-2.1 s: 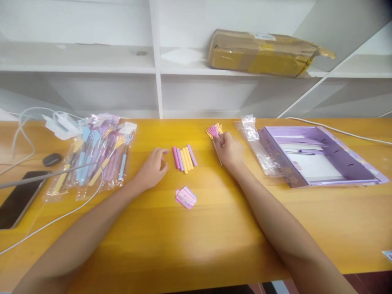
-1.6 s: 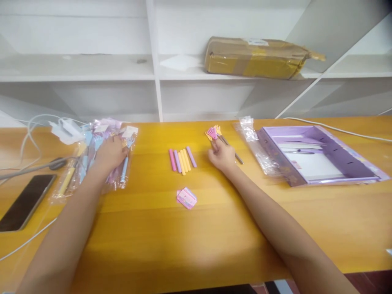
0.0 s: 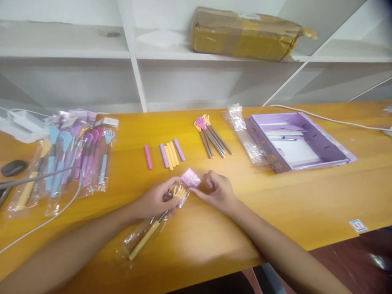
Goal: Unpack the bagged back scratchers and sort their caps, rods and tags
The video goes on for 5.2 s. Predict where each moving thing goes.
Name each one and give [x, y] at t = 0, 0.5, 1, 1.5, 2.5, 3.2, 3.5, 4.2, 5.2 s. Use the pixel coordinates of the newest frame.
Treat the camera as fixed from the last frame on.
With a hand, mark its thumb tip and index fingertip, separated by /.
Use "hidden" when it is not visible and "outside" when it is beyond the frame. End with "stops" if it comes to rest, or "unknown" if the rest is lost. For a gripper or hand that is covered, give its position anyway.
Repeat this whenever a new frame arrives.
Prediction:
yellow-claw back scratcher rod: [167, 210] [168, 211] [168, 210] [169, 211] [165, 202] [171, 207] [207, 186] [191, 185] [187, 173]
yellow handle cap: [144, 240] [142, 237] [140, 234] [140, 233] [134, 221] [142, 223] [181, 199] [173, 199] [174, 191]
clear plastic bag: [156, 220] [155, 222] [155, 221] [156, 220] [159, 208] [161, 215] [202, 187] [311, 48] [235, 135]
pink paper tag: [190, 178] [193, 183] [194, 184] [195, 184] [210, 167] hidden hidden [173, 199] [173, 199]
left hand: [182, 198]/[186, 186] [183, 202]/[189, 184] [184, 205]/[191, 186] [185, 207]/[192, 188] [176, 200]/[182, 199] [185, 206]/[182, 208] [180, 215]/[187, 212] [178, 211]/[183, 211] [177, 192]/[184, 200]
right hand: [192, 186]/[213, 188] [190, 186]/[200, 184] [192, 186]/[199, 182] [194, 185]/[201, 182] [214, 161]/[213, 170] [193, 191]/[183, 191] [235, 159]/[221, 166] [282, 82]/[273, 84] [210, 156]/[211, 157]

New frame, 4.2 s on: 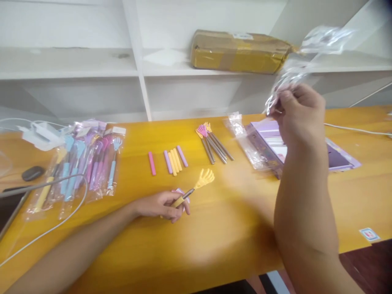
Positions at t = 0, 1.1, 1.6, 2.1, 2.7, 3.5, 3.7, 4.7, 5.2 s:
yellow-claw back scratcher rod: [194, 189] [189, 176] [213, 215] [225, 234] [339, 181] [210, 139] [210, 138] [202, 143] [202, 143]
yellow handle cap: [177, 203] [178, 195] [185, 212] [194, 232] [173, 192] [159, 164] stops
clear plastic bag: [300, 65] [235, 143] stops
left hand: [182, 214]/[187, 214] [181, 196]/[188, 204] [194, 220]/[191, 228] [194, 239]/[180, 246] unknown
right hand: [277, 94]/[268, 95] [212, 162]/[213, 162] [188, 214]/[198, 230] [205, 226]/[225, 243] [310, 169]/[330, 191] [207, 141]/[211, 142] [205, 139]/[206, 133] [198, 146]/[200, 151] [186, 160]/[190, 167]

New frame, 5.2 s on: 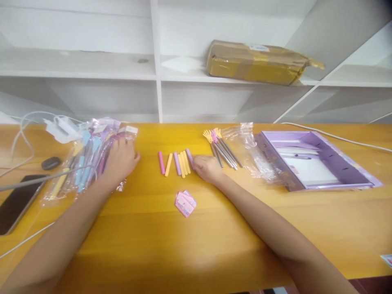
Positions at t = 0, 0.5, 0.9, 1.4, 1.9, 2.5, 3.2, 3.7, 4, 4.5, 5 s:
blue-claw back scratcher rod: [130, 150] [131, 150] [143, 165] [165, 226] [164, 234] [166, 233] [167, 233] [163, 241] [168, 233] [203, 208] [193, 212]
blue handle cap: [121, 176] [120, 183] [125, 195] [135, 260] [133, 262] [134, 260] [136, 262] [126, 257] [133, 255] [174, 232] [163, 237]
clear plastic bag: [125, 162] [126, 165] [135, 178] [157, 239] [156, 244] [158, 242] [160, 241] [159, 247] [163, 239] [199, 211] [221, 182]
pink paper tag: [131, 130] [137, 133] [157, 139] [194, 190] [196, 203] [198, 205] [196, 202] [199, 196] [186, 201] stops
left hand: [138, 153]/[133, 146] [136, 155]/[127, 145] [153, 160]/[154, 159] [191, 202]/[193, 193] [192, 223]/[196, 207] [191, 223]/[195, 205] [190, 222]/[196, 209] [192, 242]/[198, 240] [192, 231]/[195, 228] [188, 231]/[189, 233] [189, 228]/[190, 233]
right hand: [196, 162]/[199, 170] [201, 161]/[206, 166] [203, 154]/[205, 158] [212, 190]/[220, 190] [196, 208]/[209, 208] [204, 199]/[202, 199] [204, 198]/[202, 198] [205, 188]/[205, 194] [201, 202]/[200, 199] [222, 185]/[218, 199] [221, 182]/[217, 185]

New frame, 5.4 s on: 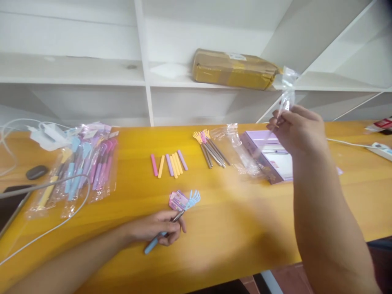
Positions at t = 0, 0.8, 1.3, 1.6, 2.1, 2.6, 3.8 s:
blue-claw back scratcher rod: [184, 210] [186, 205] [200, 198] [202, 202] [206, 199] [210, 198] [223, 142]
blue handle cap: [156, 239] [164, 237] [174, 223] [176, 220] [178, 218] [180, 216] [146, 166]
clear plastic bag: [286, 94] [239, 152] stops
left hand: [181, 227]/[182, 231] [179, 224]/[186, 227] [182, 220]/[180, 232] [182, 218]/[173, 231] [182, 215]/[171, 227] [182, 214]/[171, 226] [146, 175]/[146, 164]
right hand: [272, 113]/[275, 113] [197, 195]/[196, 197] [188, 204]/[194, 212] [187, 209]/[195, 220] [191, 206]/[204, 216] [196, 205]/[209, 212] [221, 140]/[223, 140]

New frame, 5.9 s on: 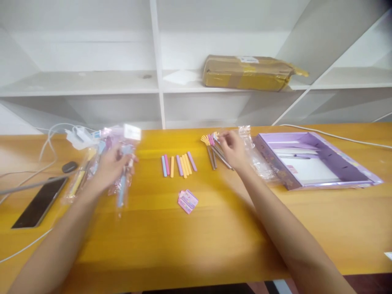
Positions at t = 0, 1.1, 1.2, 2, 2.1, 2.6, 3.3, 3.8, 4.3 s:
blue-claw back scratcher rod: [125, 163] [173, 217] [173, 218] [174, 234] [174, 223] [220, 193] [208, 196] [212, 195] [220, 189]
blue handle cap: [121, 191] [148, 234] [149, 234] [149, 238] [151, 233] [196, 212] [191, 211] [191, 210] [196, 204]
clear plastic bag: [124, 174] [172, 212] [172, 212] [177, 226] [174, 215] [219, 187] [220, 180] [225, 177] [228, 179]
pink paper tag: [132, 132] [199, 198] [199, 199] [187, 200] stops
left hand: [133, 156]/[130, 155] [184, 210]/[193, 193] [184, 211]/[194, 193] [186, 231]/[196, 229] [185, 217]/[194, 214] [186, 228]/[198, 230] [190, 224]/[196, 224] [189, 225]/[194, 225] [187, 205]/[195, 217]
right hand: [219, 138]/[218, 139] [207, 184]/[205, 189] [208, 185]/[204, 191] [204, 187]/[201, 186] [205, 192]/[204, 195] [243, 172]/[238, 186] [240, 165]/[237, 177] [236, 165]/[235, 180] [252, 162]/[248, 176]

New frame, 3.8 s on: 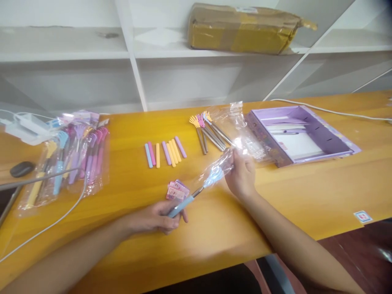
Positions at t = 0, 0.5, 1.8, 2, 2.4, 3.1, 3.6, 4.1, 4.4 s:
blue-claw back scratcher rod: [203, 186] [213, 179] [202, 185] [201, 185] [199, 185] [204, 215] [209, 219] [214, 219] [216, 216]
blue handle cap: [181, 207] [186, 198] [182, 218] [180, 220] [179, 217] [179, 221] [183, 223] [183, 221] [181, 217]
clear plastic bag: [219, 167] [222, 167] [253, 117] [245, 135] stops
left hand: [179, 226]/[185, 222] [176, 202]/[186, 213] [179, 229]/[188, 228] [180, 231]/[185, 229] [181, 227]/[184, 228] [188, 225]/[184, 233] [189, 226]/[183, 237] [187, 222]/[176, 234] [184, 218]/[173, 230]
right hand: [230, 150]/[229, 166] [248, 144]/[242, 160] [256, 112]/[252, 111] [245, 121]/[244, 115] [203, 202]/[198, 200] [186, 225]/[204, 223] [192, 229]/[210, 226] [196, 229]/[215, 223] [201, 223]/[219, 222]

